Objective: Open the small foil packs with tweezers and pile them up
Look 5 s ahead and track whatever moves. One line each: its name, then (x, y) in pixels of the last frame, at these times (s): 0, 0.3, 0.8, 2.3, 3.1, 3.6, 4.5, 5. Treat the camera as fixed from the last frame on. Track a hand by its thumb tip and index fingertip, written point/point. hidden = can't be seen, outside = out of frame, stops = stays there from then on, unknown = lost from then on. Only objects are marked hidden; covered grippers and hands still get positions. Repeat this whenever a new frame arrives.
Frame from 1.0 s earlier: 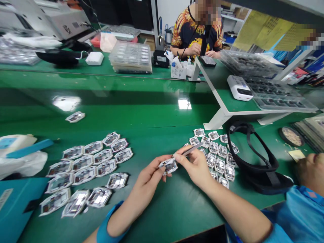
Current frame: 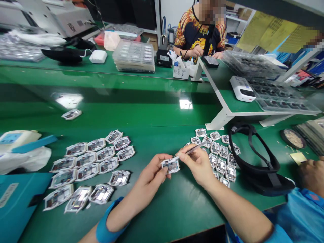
metal tweezers: (192, 149) (191, 150) (191, 150) (193, 152) (194, 155) (192, 156) (189, 154) (190, 158)
right hand: (178, 153)/(180, 155) (179, 153)/(180, 154) (177, 154)/(179, 156) (176, 157)/(177, 157) (178, 159)/(177, 159) (175, 160)/(175, 161) (177, 157)/(176, 156) (177, 160)/(175, 161)

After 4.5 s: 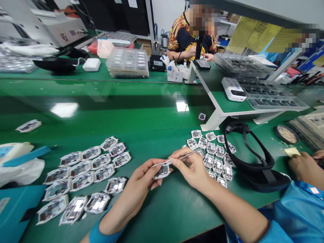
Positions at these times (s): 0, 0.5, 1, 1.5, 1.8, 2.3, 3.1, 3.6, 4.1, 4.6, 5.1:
metal tweezers: (183, 157) (185, 160) (185, 159) (186, 159) (163, 173) (162, 170) (164, 171) (193, 151) (187, 156) (185, 160) (188, 150)
small white and silver pack: (162, 171) (162, 172) (163, 171) (160, 162) (154, 148) (162, 112) (147, 114) stops
small white and silver pack: (202, 117) (202, 117) (202, 117) (202, 117) (202, 117) (202, 117) (211, 117) (184, 164) (164, 169) (163, 168) (166, 165)
left hand: (166, 162)/(167, 164) (166, 165)/(167, 165) (166, 163)/(167, 163) (168, 166)/(161, 158) (163, 152)/(156, 144) (171, 113)/(165, 108) (191, 124)/(182, 120) (168, 159)/(166, 155) (170, 166)/(169, 160) (168, 165)/(171, 159) (166, 161)/(168, 159)
right hand: (171, 160)/(171, 159) (171, 163)/(170, 164) (171, 163)/(169, 162) (173, 161)/(171, 161) (158, 177)/(163, 173) (160, 169)/(166, 171) (158, 174)/(162, 176) (176, 156)/(176, 154) (172, 160)/(173, 160) (168, 163)/(169, 163) (173, 154)/(175, 156)

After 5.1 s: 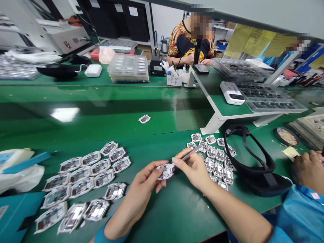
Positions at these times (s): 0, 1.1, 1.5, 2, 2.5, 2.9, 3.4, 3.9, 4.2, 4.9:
right hand: (173, 159)/(175, 161) (173, 161)/(176, 159) (175, 160)/(178, 159) (174, 160)/(177, 159) (174, 160)/(178, 160) (174, 161)/(177, 161) (172, 163)/(173, 164) (172, 163)/(174, 162) (170, 165)/(172, 166) (172, 160)/(174, 161)

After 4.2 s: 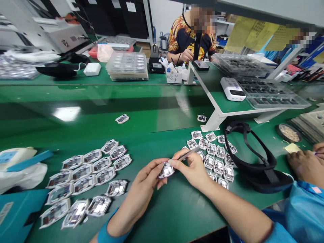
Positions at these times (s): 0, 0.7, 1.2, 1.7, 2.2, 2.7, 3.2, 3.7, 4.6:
metal tweezers: (187, 155) (188, 152) (189, 152) (188, 153) (188, 153) (188, 155) (189, 165) (187, 159) (184, 156)
left hand: (166, 162)/(169, 161) (166, 166)/(169, 161) (167, 168)/(170, 162) (168, 169)/(170, 161) (164, 163)/(169, 161) (165, 162)/(167, 164) (165, 163)/(165, 167) stops
right hand: (170, 162)/(172, 163) (172, 157)/(174, 158) (173, 158)/(175, 158) (172, 159)/(175, 159) (172, 158)/(173, 156) (171, 161)/(174, 159) (169, 168)/(169, 169) (171, 164)/(172, 164) (172, 160)/(173, 160)

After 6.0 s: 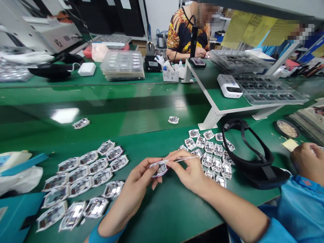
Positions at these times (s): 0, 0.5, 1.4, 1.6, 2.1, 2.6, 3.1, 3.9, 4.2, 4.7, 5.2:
metal tweezers: (183, 159) (181, 160) (168, 169) (168, 168) (170, 169) (187, 155) (183, 158) (184, 152) (185, 151) (185, 155) (186, 151)
small white and silver pack: (159, 169) (159, 170) (154, 127) (151, 115) (138, 118) stops
small white and silver pack: (173, 120) (173, 120) (173, 120) (173, 120) (169, 119) (170, 161) (158, 172) (158, 169) (156, 168) stops
left hand: (162, 162)/(164, 161) (161, 162)/(162, 163) (157, 130)/(154, 127) (156, 117)/(150, 114) (170, 125)/(166, 120) (166, 160)/(166, 152) (166, 171)/(168, 160) (161, 162)/(166, 159) (161, 160)/(165, 158) (160, 162)/(164, 158) (164, 164)/(164, 158)
right hand: (168, 162)/(167, 162) (166, 164)/(166, 164) (162, 169)/(159, 173) (161, 169)/(159, 171) (163, 170)/(158, 176) (171, 160)/(171, 158) (166, 165)/(167, 165) (169, 158)/(172, 157) (170, 157)/(172, 156) (169, 160)/(169, 160) (170, 156)/(173, 155)

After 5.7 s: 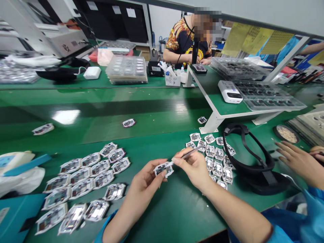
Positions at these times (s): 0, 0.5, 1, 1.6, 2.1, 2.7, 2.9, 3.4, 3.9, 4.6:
left hand: (168, 171)/(167, 163) (167, 170)/(167, 161) (165, 165)/(166, 162) (164, 164)/(168, 163) (165, 168)/(169, 163) (165, 171)/(169, 164) (165, 171)/(169, 164) (166, 171)/(170, 167) (162, 164)/(166, 166) (162, 164)/(164, 168)
right hand: (173, 160)/(176, 158) (173, 162)/(175, 160) (170, 163)/(173, 163) (170, 163)/(172, 162) (172, 158)/(173, 159) (172, 160)/(174, 160) (172, 161)/(174, 162) (170, 164)/(172, 164) (171, 161)/(173, 159) (170, 165)/(171, 164)

